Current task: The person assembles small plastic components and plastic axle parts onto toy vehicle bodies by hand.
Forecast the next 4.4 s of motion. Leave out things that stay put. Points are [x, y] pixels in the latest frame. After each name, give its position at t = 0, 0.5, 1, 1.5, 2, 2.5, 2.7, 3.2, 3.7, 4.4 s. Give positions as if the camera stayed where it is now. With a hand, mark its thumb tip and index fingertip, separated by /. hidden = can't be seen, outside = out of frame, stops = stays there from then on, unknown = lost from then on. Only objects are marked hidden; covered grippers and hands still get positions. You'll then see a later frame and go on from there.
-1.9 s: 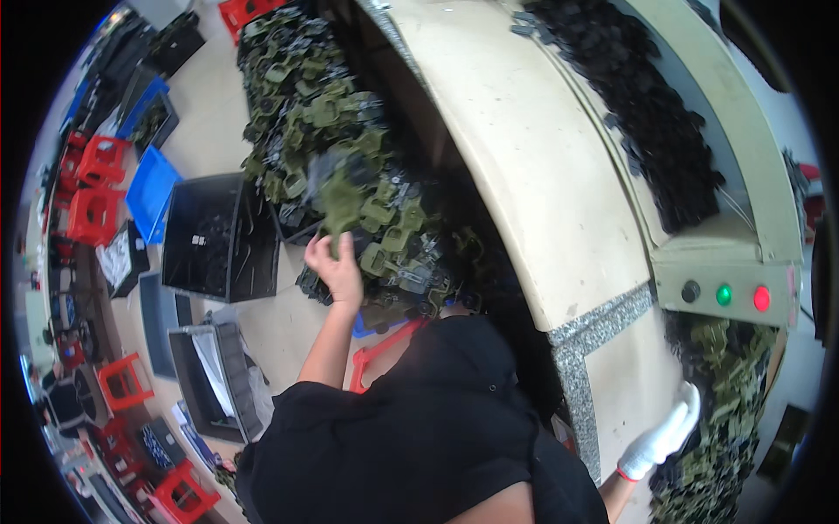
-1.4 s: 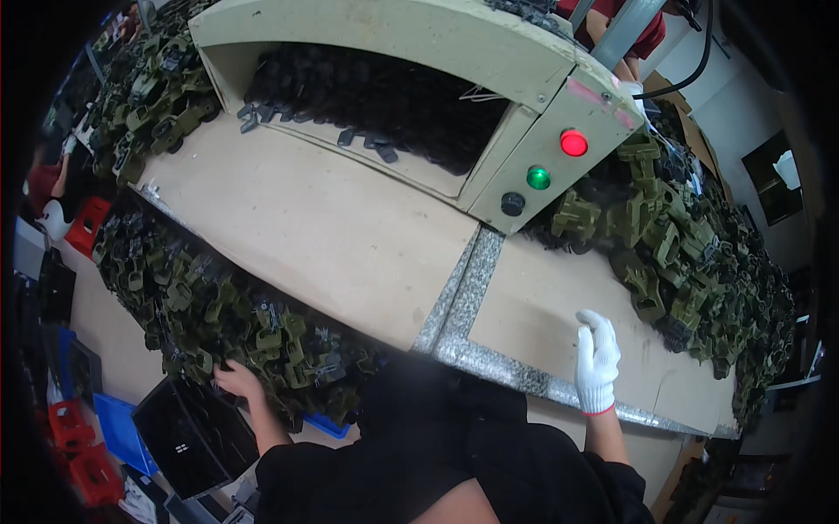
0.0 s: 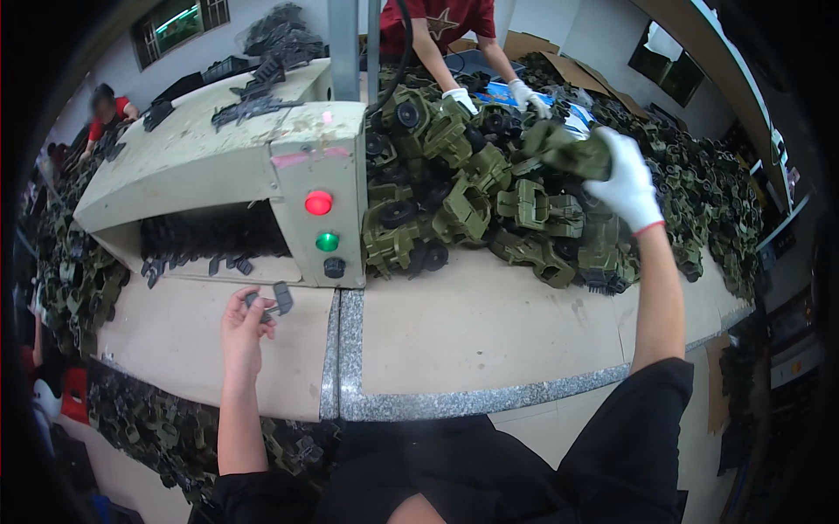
green toy vehicle body: [566, 152] [456, 372] [439, 375] [437, 386] [432, 386] [432, 386] [434, 388] [429, 378] [400, 365] [389, 369]
dark gray plastic seat piece: [270, 303] [424, 346] [381, 330] [399, 335] [405, 332] [409, 330] [411, 331] [415, 324] [431, 349] [430, 344]
left hand: [259, 300]/[256, 289] [396, 347]/[403, 338] [379, 348]/[372, 337] [396, 349]/[392, 330] [402, 344]/[395, 323] [403, 343]/[399, 323] [404, 345]/[400, 325] [428, 370]/[383, 307] [394, 386]/[421, 323] [430, 270]/[402, 220]
right hand: [598, 181]/[604, 132] [496, 350]/[447, 319] [433, 329]/[425, 308] [426, 339]/[422, 314] [428, 326]/[420, 313] [427, 329]/[418, 320] [429, 333]/[419, 324] [431, 318]/[429, 325] [381, 276]/[389, 265] [406, 262]/[408, 244]

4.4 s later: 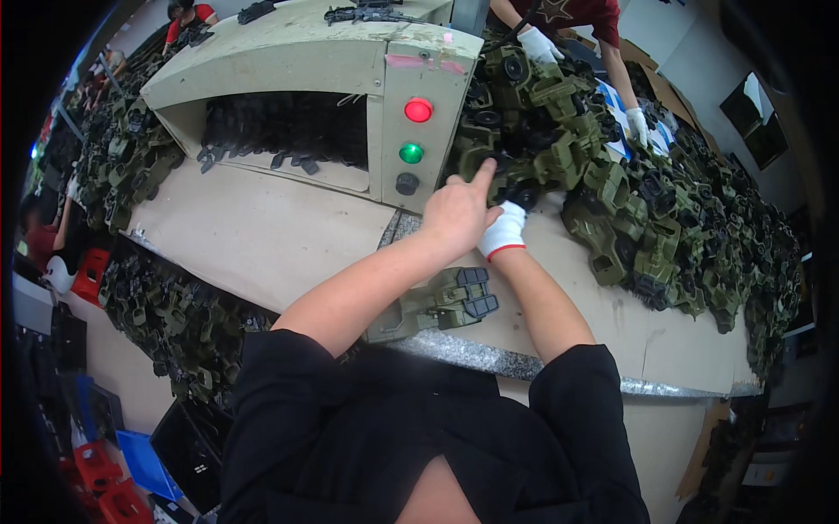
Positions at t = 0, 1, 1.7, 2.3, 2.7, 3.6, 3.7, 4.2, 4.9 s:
green toy vehicle body: [430, 304] [440, 302] [457, 300] [431, 317] [430, 295] hidden hidden hidden hidden
dark gray plastic seat piece: [477, 292] [481, 293] [505, 295] hidden hidden hidden hidden hidden hidden
gray plastic axle part: hidden [512, 253] [480, 291] hidden hidden hidden hidden hidden hidden
left hand: [500, 220]/[487, 165] [400, 338]/[419, 289] [417, 328]/[439, 286] [418, 351]/[421, 320] [425, 326]/[418, 299] [307, 327]/[298, 316] [311, 311]/[303, 301] [295, 301]/[288, 296] [377, 134]/[357, 127]
right hand: [473, 209]/[479, 194] [517, 267]/[519, 255] [484, 252]/[492, 227] [427, 298]/[420, 257] [436, 259]/[433, 225] [573, 252]/[570, 241] [573, 258]/[571, 247] [556, 161]/[572, 146] [484, 163]/[526, 129]

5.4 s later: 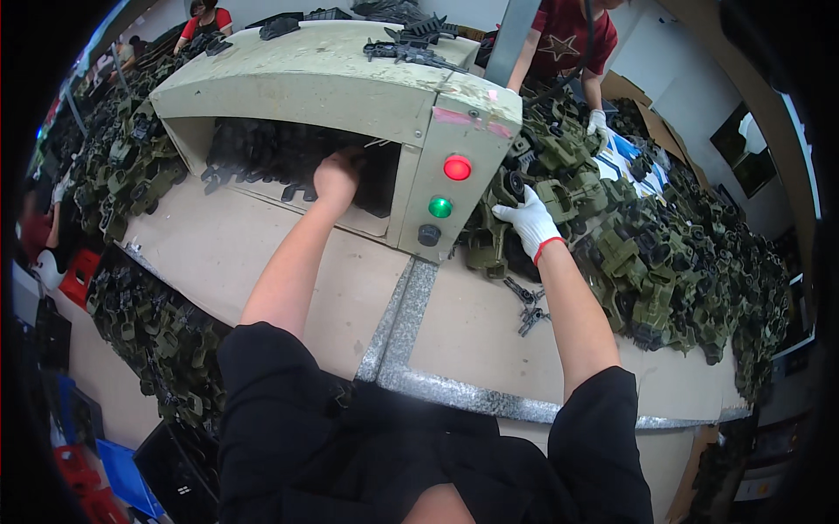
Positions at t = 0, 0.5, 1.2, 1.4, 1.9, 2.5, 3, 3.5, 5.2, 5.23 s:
green toy vehicle body: [505, 210] [487, 341] [471, 363] [471, 363] [467, 370] [466, 371] [465, 371] [467, 377] [455, 347] [454, 348]
dark gray plastic seat piece: hidden [367, 221] [470, 313] [452, 297] [454, 308] [461, 310] [468, 313] [470, 320] [502, 343] [502, 346]
gray plastic axle part: [532, 317] [532, 317] [532, 317] [532, 317] [532, 317] [532, 317] [532, 317] [532, 317] [518, 312] [505, 324]
left hand: [363, 162]/[360, 156] [366, 228]/[359, 204] [471, 312]/[472, 268] [457, 301]/[453, 272] [449, 322]/[444, 300] [453, 328]/[449, 305] [458, 325]/[455, 305] [456, 328]/[448, 320] [425, 380]/[438, 323] [424, 380]/[433, 324]
right hand: [496, 209]/[505, 188] [505, 332]/[487, 305] [490, 285]/[484, 278] [467, 278]/[461, 270] [480, 297]/[485, 289] [487, 313]/[485, 308] [490, 323]/[487, 314] [491, 335]/[490, 327] [541, 314]/[536, 312] [536, 323]/[526, 325]

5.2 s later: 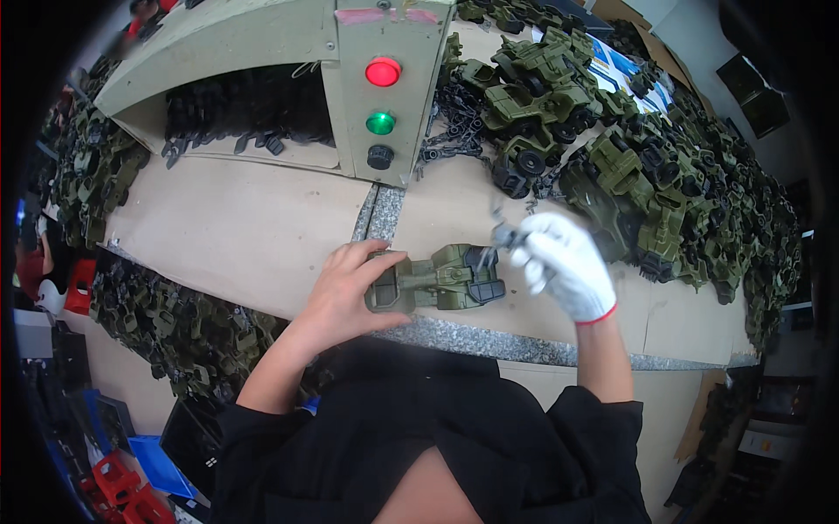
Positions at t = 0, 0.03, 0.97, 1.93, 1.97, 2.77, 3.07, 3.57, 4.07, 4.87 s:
green toy vehicle body: [430, 280] [429, 281] [431, 282] [421, 283] [424, 288] [463, 280] [465, 274] [449, 280] [297, 417] [337, 373]
gray plastic axle part: [501, 236] [485, 251] [493, 243] hidden hidden hidden hidden hidden [288, 403] hidden
left hand: [401, 320]/[407, 254] [399, 320]/[402, 257] [403, 316]/[401, 266] [434, 315]/[425, 265] [432, 317]/[422, 267] [436, 315]/[426, 284] [436, 316]/[426, 287] [429, 326]/[420, 299] [298, 442]/[293, 433] [327, 396]/[325, 387]
right hand: [527, 238]/[522, 236] [520, 250]/[511, 251] [527, 233]/[517, 240] [403, 272]/[386, 219] [406, 275]/[388, 222] [437, 235]/[432, 198] [442, 239]/[439, 206] [450, 225]/[446, 191] [547, 249]/[548, 217] [497, 283]/[499, 260]

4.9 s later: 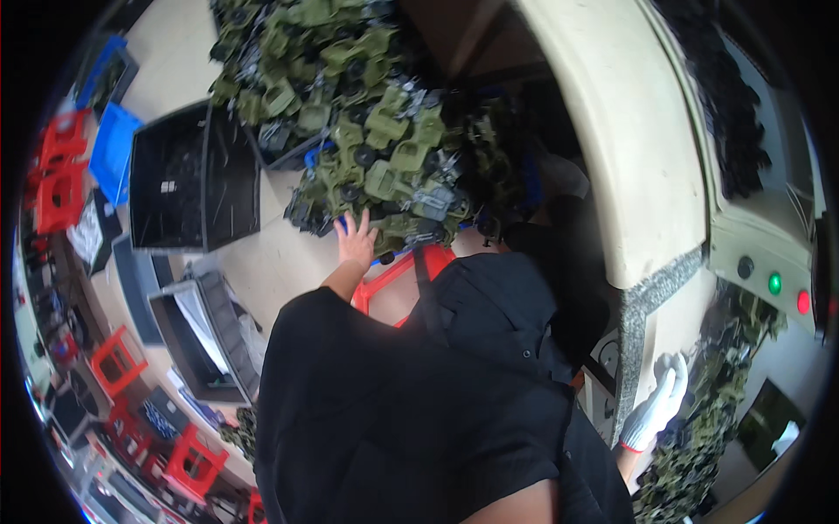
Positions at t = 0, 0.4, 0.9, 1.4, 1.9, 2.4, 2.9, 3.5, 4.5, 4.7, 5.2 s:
green toy vehicle body: hidden hidden hidden [776, 322] [766, 300] [778, 327] [667, 334] [663, 346] [646, 367] stops
dark gray plastic seat piece: hidden hidden hidden hidden hidden hidden [717, 142] [707, 303] [681, 317] stops
left hand: [369, 244]/[373, 232] [341, 202]/[349, 193] [720, 92]/[722, 85] [727, 118]/[735, 118] [710, 121]/[715, 117] [690, 89]/[698, 80] [712, 119]/[709, 116] [695, 304]/[702, 282] [671, 327]/[673, 299] [672, 323]/[677, 294] [676, 324]/[678, 304]
right hand: [673, 371]/[678, 355] [653, 368]/[656, 353] [648, 377]/[649, 364] [709, 363]/[712, 354] [769, 284]/[780, 287] [764, 356]/[769, 357] [651, 379]/[664, 371] [707, 334]/[704, 320] [687, 332]/[681, 321] [688, 330]/[682, 320] [675, 338]/[678, 329]

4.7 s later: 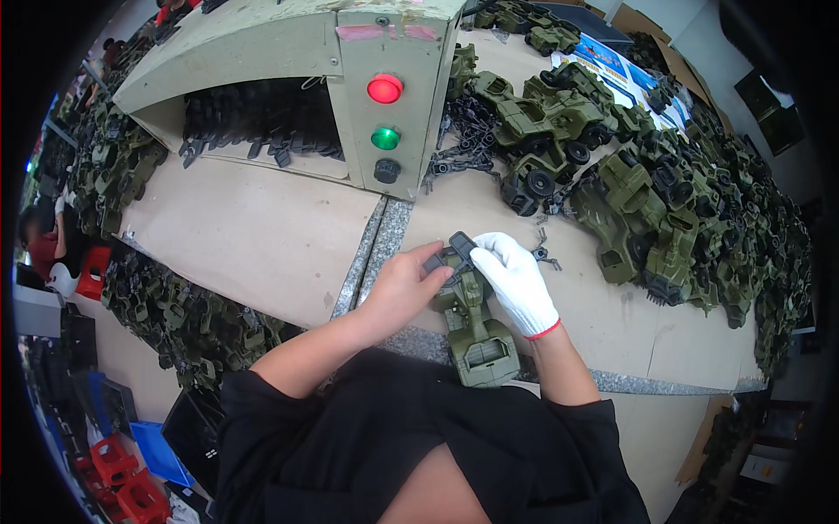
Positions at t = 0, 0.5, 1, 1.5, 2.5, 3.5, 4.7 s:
green toy vehicle body: [473, 324] [474, 322] [464, 310] [440, 293] [409, 287] [367, 300] hidden
dark gray plastic seat piece: [451, 255] [463, 256] [466, 244] [490, 294] hidden [426, 282] hidden
gray plastic axle part: [541, 253] [541, 253] [541, 253] [565, 249] hidden [405, 301] hidden
left hand: [448, 273]/[440, 244] [453, 269]/[447, 250] [467, 295]/[440, 217] [401, 327]/[427, 253] [414, 319]/[419, 257] [366, 349]/[343, 323] [317, 99]/[318, 81]
right hand: [477, 253]/[474, 250] [486, 268]/[481, 260] [506, 258]/[509, 242] [568, 273]/[571, 252] [417, 267]/[410, 222] [449, 252]/[461, 176] [539, 293]/[544, 273]

